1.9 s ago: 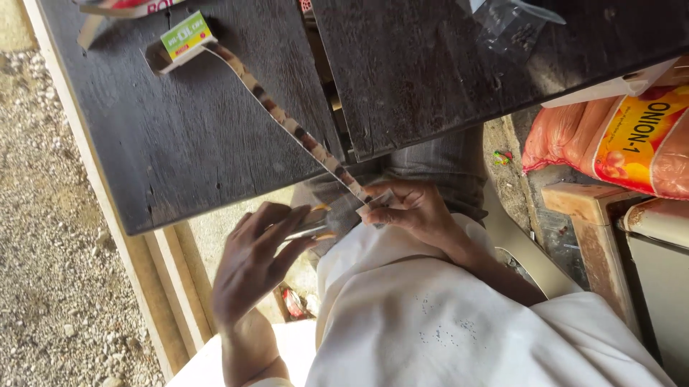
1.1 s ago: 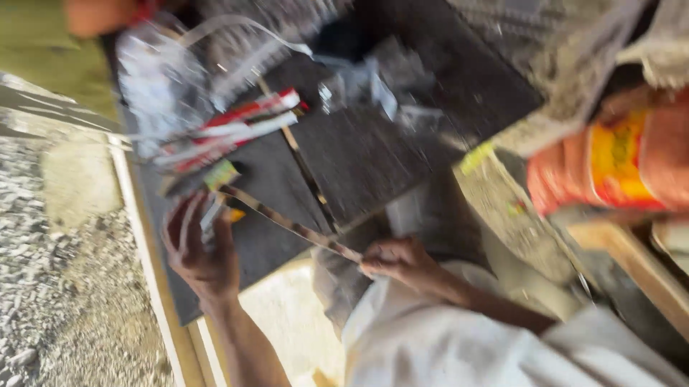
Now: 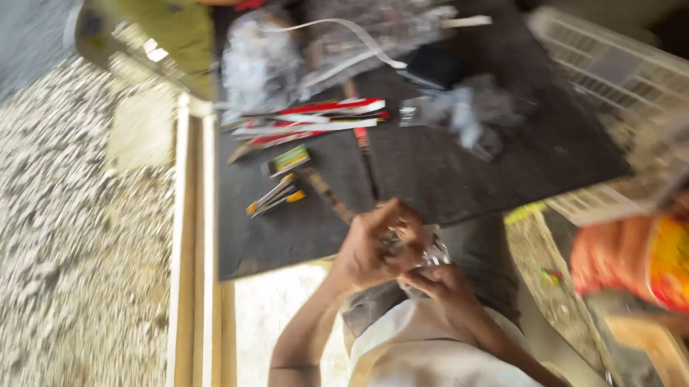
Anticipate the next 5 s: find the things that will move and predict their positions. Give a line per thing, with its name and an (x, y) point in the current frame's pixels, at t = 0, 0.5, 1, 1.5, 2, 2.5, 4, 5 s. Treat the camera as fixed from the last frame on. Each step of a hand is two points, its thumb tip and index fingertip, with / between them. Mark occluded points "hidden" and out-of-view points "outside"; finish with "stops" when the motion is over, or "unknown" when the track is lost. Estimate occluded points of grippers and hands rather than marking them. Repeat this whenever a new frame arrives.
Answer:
metal stapler with yellow ends: (274, 197) (274, 197) (274, 197) (274, 197) (274, 197) (274, 197) (274, 197) (368, 273)
long brown patterned cardboard strip: (336, 204) (356, 197) (359, 207) (350, 206) (344, 210) (347, 212) (348, 206) (359, 201)
small clear packet of peppercorns: (431, 247) (382, 271) (388, 271) (412, 276) (402, 275) (406, 283) (403, 284) (408, 276)
left hand: (414, 243)/(421, 234) (357, 282)/(372, 269) (355, 280)/(363, 270) (373, 269)/(378, 257) (393, 276)/(383, 263) (393, 275)/(389, 269) (291, 207)/(268, 189) (376, 281)/(368, 255)
right hand: (404, 275)/(402, 279) (413, 271)/(408, 268) (407, 269)/(407, 268) (417, 260)/(404, 269) (414, 277)/(408, 277) (411, 277)/(405, 279) (405, 273)/(407, 287) (413, 270)/(410, 272)

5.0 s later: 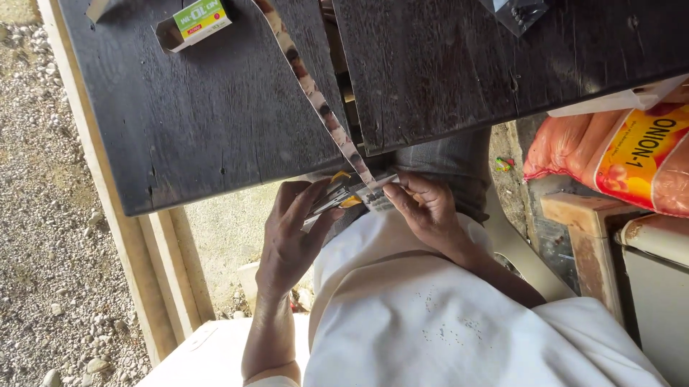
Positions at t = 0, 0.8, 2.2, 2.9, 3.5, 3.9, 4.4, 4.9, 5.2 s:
metal stapler with yellow ends: (332, 197) (349, 198) (260, 199) (198, 88) stops
long brown patterned cardboard strip: (315, 97) (303, 104) (291, 119) (361, 140) (359, 123) (341, 109) (351, 105) (361, 83) (368, 91)
small clear packet of peppercorns: (378, 193) (373, 202) (366, 207) hidden hidden (384, 200) (389, 198) stops
small clear packet of peppercorns: hidden hidden hidden outside outside outside (366, 29) hidden hidden
left hand: (342, 210)/(332, 178) (359, 208)/(349, 180) (267, 214)/(241, 179) (434, 46)/(442, 24) outside outside (369, 30)/outside (374, 298)/(383, 268) (378, 303)/(387, 276)
right hand: (386, 189)/(382, 191) (383, 197)/(375, 195) (371, 202)/(370, 201) (386, 182)/(383, 173) (384, 185)/(379, 178) (380, 185)/(377, 180) (385, 184)/(381, 177) (394, 185)/(391, 159) (391, 180)/(386, 156)

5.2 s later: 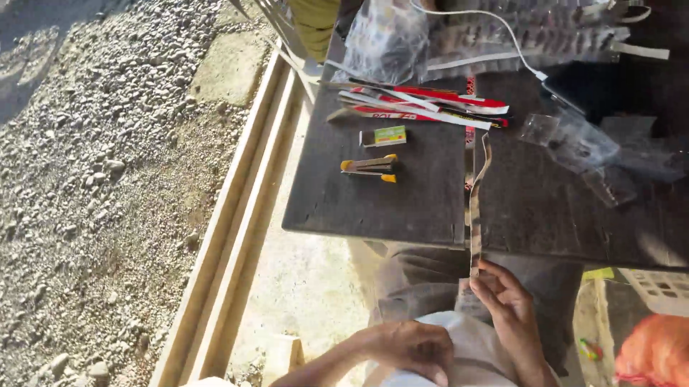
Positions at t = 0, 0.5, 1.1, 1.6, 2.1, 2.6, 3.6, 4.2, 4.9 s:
long brown patterned cardboard strip: (475, 210) (479, 212) (447, 216) (458, 228) (432, 209) (423, 203) (436, 213) (426, 207) (425, 203)
small clear packet of peppercorns: (470, 296) (472, 298) hidden hidden (468, 310) (464, 313) hidden hidden hidden
small clear packet of peppercorns: hidden hidden (468, 307) (468, 305) (463, 289) (459, 287) (455, 297) (455, 292) (455, 289)
left hand: (438, 379)/(449, 363) (439, 365)/(437, 363) (469, 303)/(464, 290) (469, 290)/(459, 281) (454, 271)/(446, 272) (448, 269)/(437, 273) (456, 282)/(444, 283) (451, 280)/(440, 278) (447, 276)/(442, 277)
right hand: (474, 282)/(474, 263) (484, 276)/(475, 271) (482, 296)/(465, 295) (474, 299)/(464, 297) (517, 286)/(456, 287) (505, 289)/(450, 280) (456, 300)/(455, 290) (463, 288)/(458, 285) (464, 288)/(459, 286)

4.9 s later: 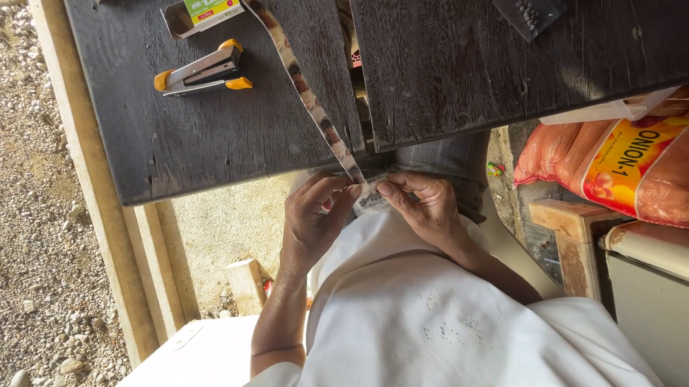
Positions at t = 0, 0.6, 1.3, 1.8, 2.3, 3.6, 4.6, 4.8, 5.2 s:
metal stapler with yellow ends: (203, 71) (203, 71) (272, 161) (325, 197) (331, 197) (346, 193) (348, 194) (348, 191) (287, 206)
long brown patterned cardboard strip: (307, 97) (319, 94) (326, 82) (326, 97) (330, 98) (305, 108) (314, 104) (300, 104) (305, 107)
left hand: (359, 187)/(355, 188) (237, 154)/(231, 148) (287, 182)/(278, 143) (333, 213)/(325, 179) (336, 213)/(325, 179) (351, 202)/(343, 175) (355, 201)/(348, 182) (354, 193)/(350, 179) (300, 215)/(291, 184)
right hand: (383, 187)/(377, 186) (384, 185)/(376, 184) (388, 181)/(381, 181) (384, 186)/(380, 188) (386, 186)/(383, 186) (380, 191)/(376, 188) (371, 202)/(365, 179) (368, 194)/(361, 176) (377, 195)/(373, 172)

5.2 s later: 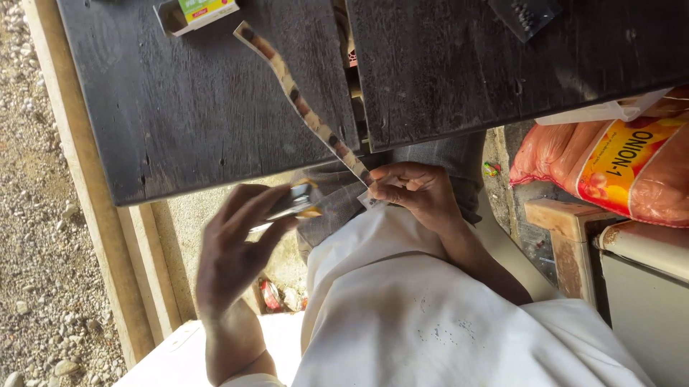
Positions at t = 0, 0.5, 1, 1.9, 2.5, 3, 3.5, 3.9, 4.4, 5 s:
metal stapler with yellow ends: (285, 206) (191, 76) stops
long brown patterned cardboard strip: (304, 108) (294, 147) (314, 154) (319, 152) (324, 152) (353, 147) (404, 191) (377, 156) (351, 86) (365, 111)
small clear packet of peppercorns: hidden hidden hidden (449, 76) (443, 90) (445, 92) (448, 106) (401, 111) (322, 196) (372, 189)
left hand: (298, 216)/(289, 185) (212, 80)/(184, 37) (487, 19)/outside (480, 36)/(485, 25) (446, 79)/(457, 61) (462, 84)/(472, 63) (441, 124)/(437, 124) (379, 126)/(390, 115) (309, 203)/(302, 189) (355, 200)/(352, 195)
right hand: (375, 195)/(371, 173) (373, 197)/(369, 194) (381, 186)/(377, 180) (378, 185)/(375, 181) (376, 187)/(374, 181) (378, 181)/(379, 182) (387, 177)/(380, 173) (380, 180)/(377, 175) (392, 178)/(389, 162) (390, 194)/(386, 170)

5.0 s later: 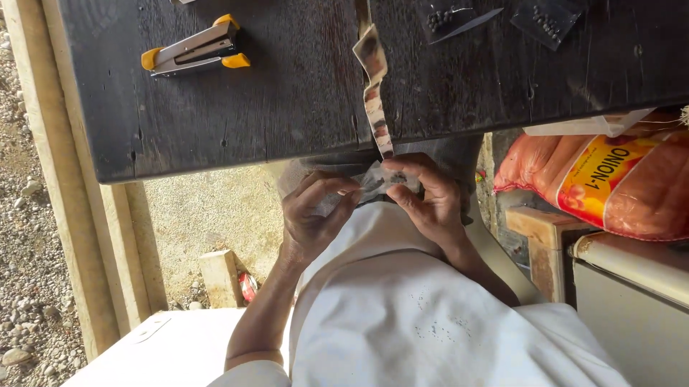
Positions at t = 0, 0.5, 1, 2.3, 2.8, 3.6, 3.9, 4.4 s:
metal stapler with yellow ends: (195, 49) (195, 49) (195, 49) (195, 49) (195, 49) (195, 49) (195, 49) (254, 128)
long brown patterned cardboard strip: (374, 102) (345, 98) (350, 108) (344, 127) (328, 116) (332, 108) (337, 111) (338, 107)
small clear packet of peppercorns: (375, 183) (369, 193) (370, 196) (376, 190) stops
left hand: (357, 193)/(356, 187) (358, 200)/(356, 186) (356, 193)/(353, 190) (377, 184)/(363, 180) (374, 182)/(358, 179) (356, 192)/(349, 175) (226, 116)/(201, 96) (279, 143)/(259, 102)
right hand: (392, 189)/(389, 164) (387, 186)/(383, 180) (397, 181)/(385, 177) (386, 188)/(381, 179) (383, 184)/(380, 177) (390, 183)/(385, 180) stops

